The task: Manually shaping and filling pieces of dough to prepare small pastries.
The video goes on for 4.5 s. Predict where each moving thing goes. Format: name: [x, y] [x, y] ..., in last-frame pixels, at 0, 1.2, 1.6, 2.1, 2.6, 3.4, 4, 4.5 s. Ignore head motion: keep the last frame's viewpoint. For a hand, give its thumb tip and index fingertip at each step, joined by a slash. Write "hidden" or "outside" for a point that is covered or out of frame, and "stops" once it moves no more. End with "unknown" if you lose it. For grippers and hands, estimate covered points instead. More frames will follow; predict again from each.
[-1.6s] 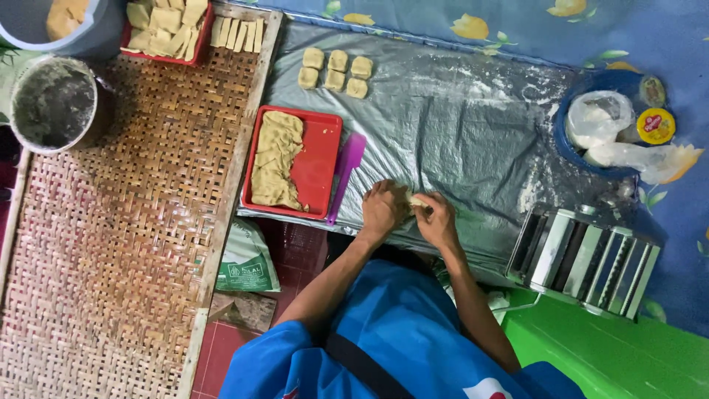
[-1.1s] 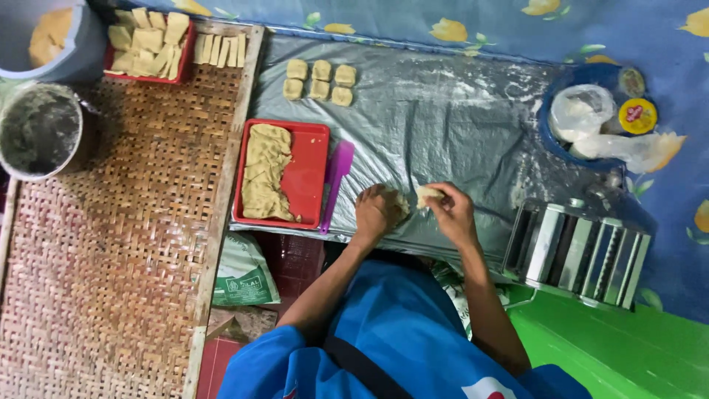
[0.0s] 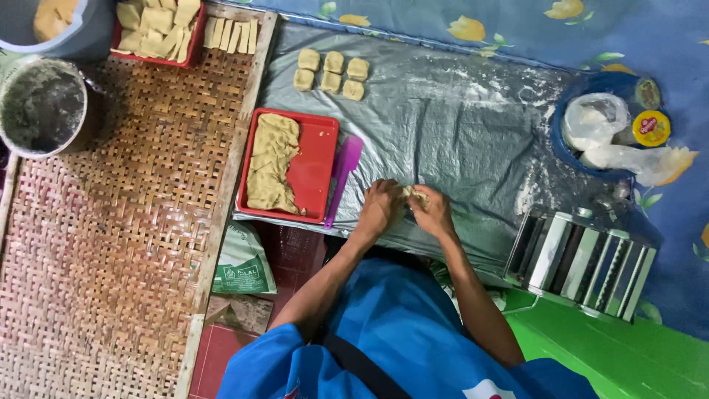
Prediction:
small dough piece: [417, 196] [438, 178] [436, 173] [426, 171] [412, 162] [401, 163] [406, 167] [407, 162]
left hand: [403, 201]/[404, 194] [439, 154]/[447, 166] [446, 162]/[441, 183] [419, 160]/[428, 163] [431, 167]/[429, 161] [419, 169]/[415, 166] [429, 176]/[416, 158] [435, 165]/[430, 154]
right hand: [410, 197]/[412, 187] [427, 183]/[435, 164] [430, 184]/[425, 156] [413, 175]/[417, 141] [408, 178]/[409, 141] [410, 179]/[399, 144] [408, 181]/[406, 154] [414, 178]/[411, 147]

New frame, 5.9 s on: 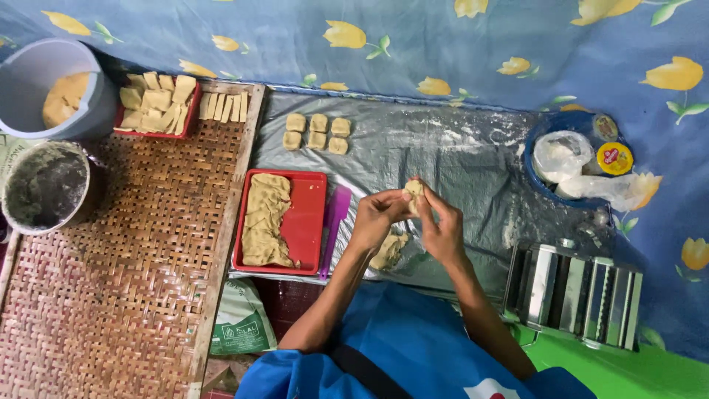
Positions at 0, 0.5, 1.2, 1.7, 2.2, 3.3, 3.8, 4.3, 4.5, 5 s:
left hand: [412, 196]/[415, 192] [422, 213]/[417, 199] [414, 201]/[414, 200] [427, 195]/[423, 186] [418, 194]/[416, 191] [420, 202]/[418, 199] [426, 203]/[419, 196] [413, 192]/[412, 192] [409, 190]/[410, 193] [416, 199]/[412, 193]
right hand: [417, 198]/[416, 183] [403, 221]/[411, 190] [406, 220]/[409, 179] [410, 205]/[418, 172] [400, 215]/[409, 179] [396, 215]/[398, 189] [408, 203]/[412, 184] [402, 220]/[405, 179] [399, 216]/[406, 179] [396, 220]/[401, 178]

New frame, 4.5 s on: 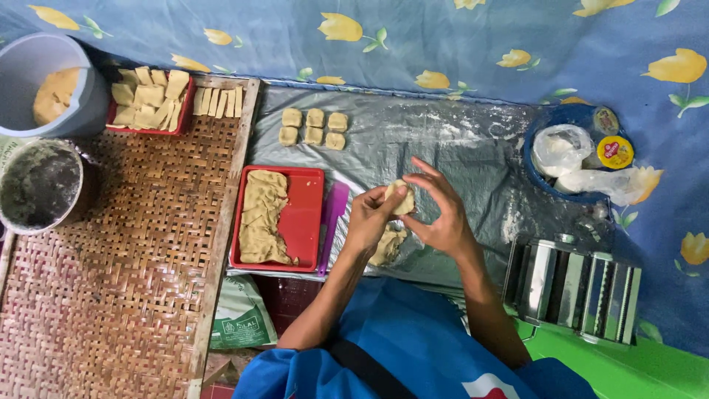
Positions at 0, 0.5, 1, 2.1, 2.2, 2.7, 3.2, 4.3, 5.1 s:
small dough piece: [400, 197] [403, 202] [400, 208] [407, 208] [406, 208] [407, 210] [410, 211] [404, 210] [407, 215]
left hand: [408, 188]/[408, 191] [414, 197]/[410, 191] [424, 209]/[417, 199] [417, 202]/[413, 193] [417, 200]/[413, 193] [420, 208]/[415, 196] [425, 213]/[420, 199] [414, 210]/[410, 202] [422, 225]/[415, 208]
right hand: [397, 215]/[404, 177] [395, 218]/[399, 176] [390, 227]/[389, 187] [394, 226]/[396, 192] [393, 224]/[396, 189] [395, 220]/[396, 192] [397, 219]/[396, 189] [386, 232]/[388, 193] [395, 223]/[391, 199]

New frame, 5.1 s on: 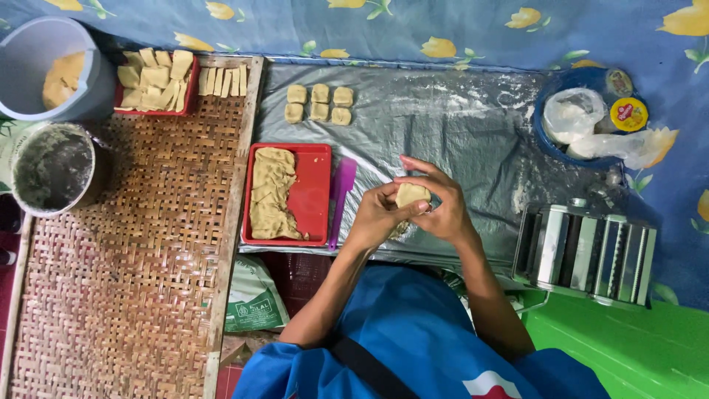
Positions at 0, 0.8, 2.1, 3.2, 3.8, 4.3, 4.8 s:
small dough piece: [412, 196] [392, 193] [395, 195] [402, 189] [411, 185] [411, 178] [410, 170]
left hand: [428, 206]/[420, 189] [402, 195]/[392, 186] [401, 193]/[396, 187] [405, 184]/[406, 179] [426, 186]/[419, 172] [410, 169]/[414, 166] [411, 169]/[412, 161]
right hand: [399, 205]/[395, 180] [409, 212]/[413, 201] [425, 204]/[424, 195] [414, 188]/[419, 169] [403, 205]/[405, 166] [404, 200]/[410, 159] [412, 188]/[417, 162]

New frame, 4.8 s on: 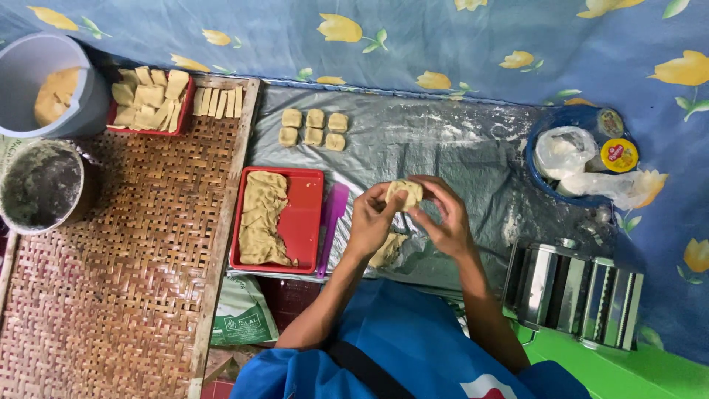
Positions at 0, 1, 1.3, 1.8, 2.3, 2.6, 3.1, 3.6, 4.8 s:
small dough piece: [404, 193] [404, 184] [400, 190] [414, 206] [415, 212] [410, 206] [414, 201] [407, 200] [371, 217]
left hand: [405, 191]/[406, 184] [411, 190]/[418, 179] [398, 180]/[409, 182] [431, 209]/[430, 201] [422, 203]/[425, 196] [424, 216]/[423, 200] [424, 208]/[420, 197] [421, 200]/[417, 197] [377, 215]/[376, 218]
right hand: [406, 210]/[411, 185] [418, 211]/[410, 198] [406, 217]/[410, 194] [404, 228]/[412, 190] [397, 225]/[399, 193] [398, 224]/[397, 186] [404, 213]/[402, 181] [392, 221]/[405, 177] [345, 230]/[345, 200]

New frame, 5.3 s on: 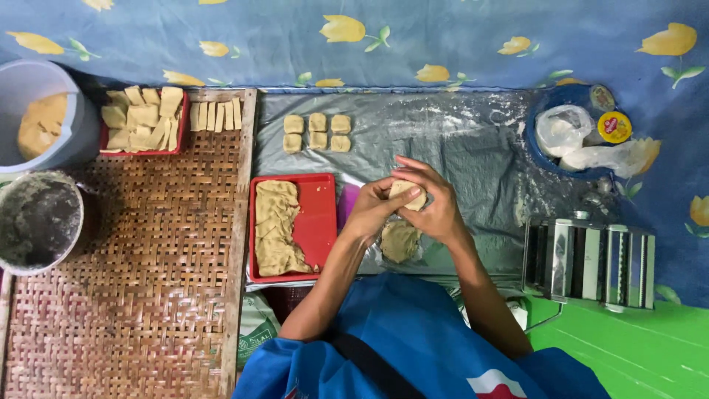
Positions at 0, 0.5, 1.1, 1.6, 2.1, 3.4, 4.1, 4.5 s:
small dough piece: [408, 194] [399, 188] [402, 203] [400, 199] [395, 199] [382, 188] hidden hidden
left hand: [419, 191]/[416, 185] [416, 192]/[410, 184] [402, 195]/[405, 194] [412, 212]/[408, 193] [399, 186]/[400, 185] [391, 193]/[387, 180] [315, 152]/[298, 151] [314, 159]/[291, 150]
right hand: [391, 203]/[392, 175] [388, 198]/[390, 169] [378, 228]/[383, 182] [383, 223]/[383, 184] [377, 213]/[378, 179] [376, 210]/[381, 161] [404, 232]/[406, 212] [402, 233]/[407, 216]

